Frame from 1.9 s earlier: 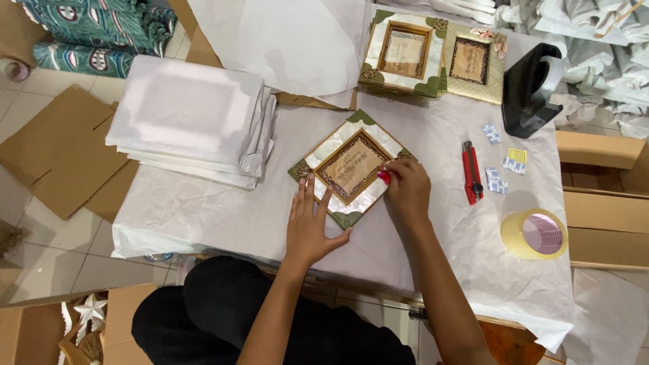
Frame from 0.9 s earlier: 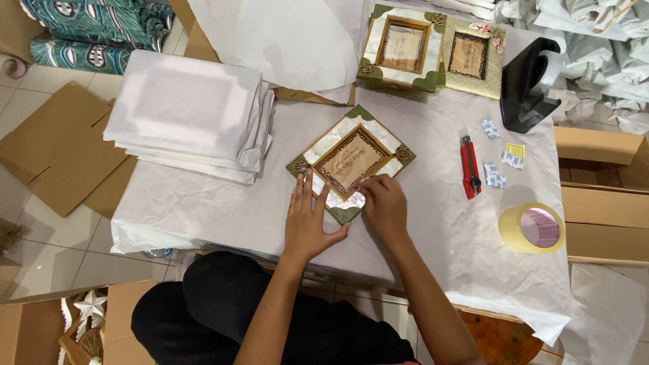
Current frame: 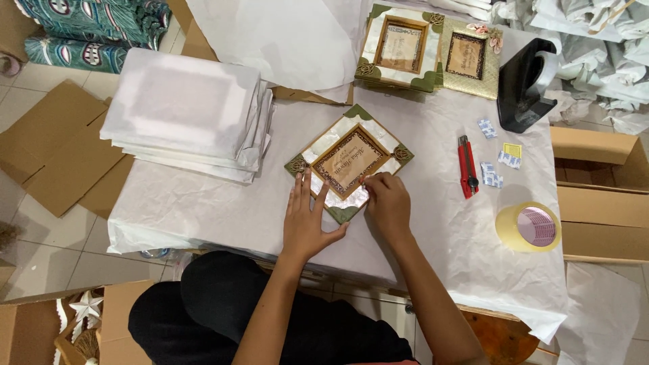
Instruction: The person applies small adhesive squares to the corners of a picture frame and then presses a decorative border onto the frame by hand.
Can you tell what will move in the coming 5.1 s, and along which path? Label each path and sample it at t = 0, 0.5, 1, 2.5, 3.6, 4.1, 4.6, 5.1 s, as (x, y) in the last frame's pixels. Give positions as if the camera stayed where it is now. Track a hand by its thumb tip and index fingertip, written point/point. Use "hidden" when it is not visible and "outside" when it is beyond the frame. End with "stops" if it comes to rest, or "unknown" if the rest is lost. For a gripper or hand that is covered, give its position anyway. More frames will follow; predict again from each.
small red and green cloth: (362, 181) (376, 175) (374, 178) (352, 197) (385, 164) (359, 192) (348, 200) (384, 165)
right hand: (370, 186)/(365, 186) (383, 176)/(376, 175) (379, 179)/(374, 178) (359, 201)/(353, 199) (390, 167)/(384, 164) (365, 195)/(360, 193) (357, 205)/(350, 203) (390, 169)/(384, 165)

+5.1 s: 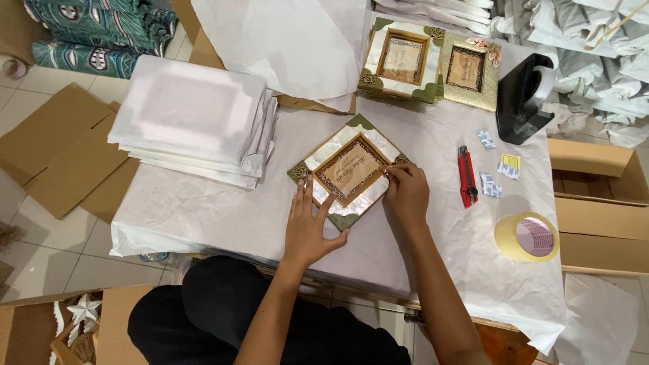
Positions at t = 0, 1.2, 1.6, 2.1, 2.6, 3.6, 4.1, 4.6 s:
small red and green cloth: (385, 172) (361, 196) (381, 178) (375, 187) (351, 206) (367, 191) (346, 208) (367, 193)
right hand: (391, 176)/(385, 172) (368, 202)/(362, 198) (388, 184)/(382, 180) (381, 191)/(376, 188) (357, 213)/(350, 210) (372, 197)/(368, 193) (355, 215)/(347, 213) (371, 198)/(367, 196)

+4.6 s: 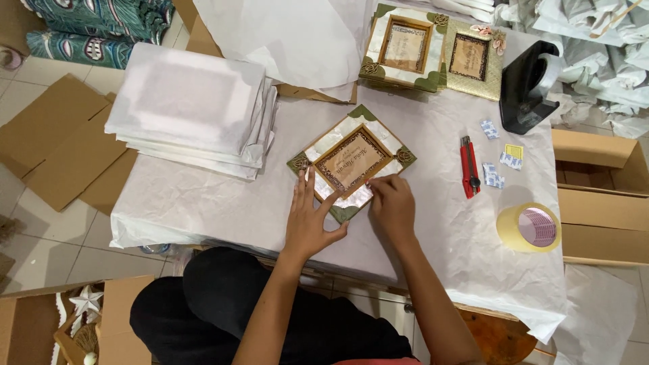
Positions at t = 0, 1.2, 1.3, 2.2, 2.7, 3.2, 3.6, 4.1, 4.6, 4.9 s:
small red and green cloth: (369, 185) (350, 198) (354, 195) (366, 187) (338, 201) (362, 191) (380, 183) (354, 195) (393, 180) (393, 184)
left hand: (348, 222)/(342, 191) (345, 223)/(346, 195) (344, 223)/(346, 194) (341, 222)/(340, 192) (344, 215)/(338, 194) (346, 213)/(339, 194) (346, 213)/(339, 193) (342, 211)/(337, 192) (338, 208)/(334, 185) (334, 205)/(332, 184)
right hand: (373, 189)/(369, 187) (356, 204)/(350, 199) (360, 200)/(354, 197) (371, 194)/(367, 189) (344, 208)/(338, 204) (367, 195)/(363, 192) (388, 190)/(382, 184) (360, 201)/(354, 197) (400, 185)/(395, 176) (402, 193)/(394, 180)

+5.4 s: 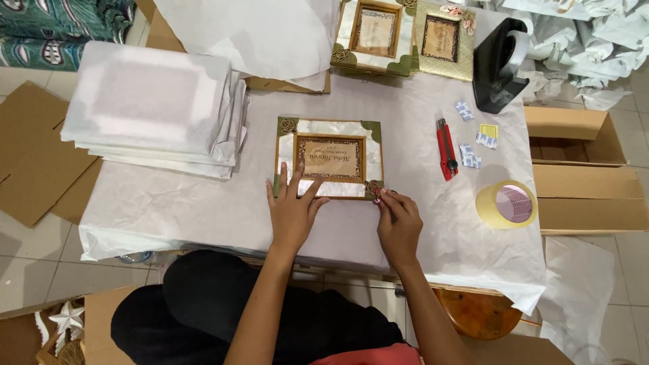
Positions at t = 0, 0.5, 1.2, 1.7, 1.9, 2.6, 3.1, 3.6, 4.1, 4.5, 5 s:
small red and green cloth: (378, 198) (368, 183) (386, 187) (373, 186) (381, 193) (374, 185) (384, 190) (375, 187) (382, 188) (378, 188) (372, 184)
right hand: (384, 202)/(380, 193) (374, 192)/(366, 182) (391, 192)/(386, 182) (377, 194)/(370, 186) (383, 201)/(376, 193) (376, 194)/(369, 188) (385, 194)/(382, 187) (378, 198)/(370, 191) (386, 193)/(381, 184) (379, 198)/(373, 191) (377, 190)/(369, 183)

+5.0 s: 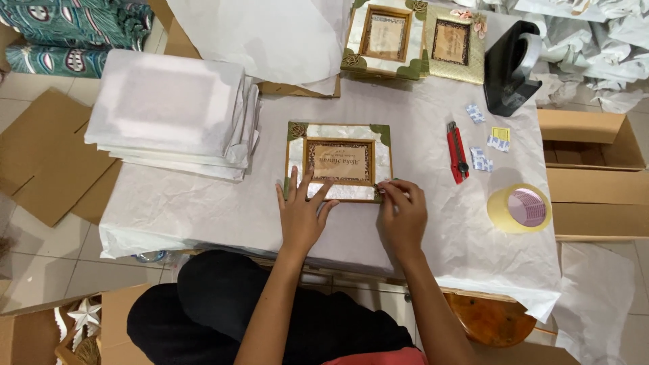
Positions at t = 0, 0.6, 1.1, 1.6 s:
small red and green cloth: (382, 188) (387, 191) (379, 189) (392, 197)

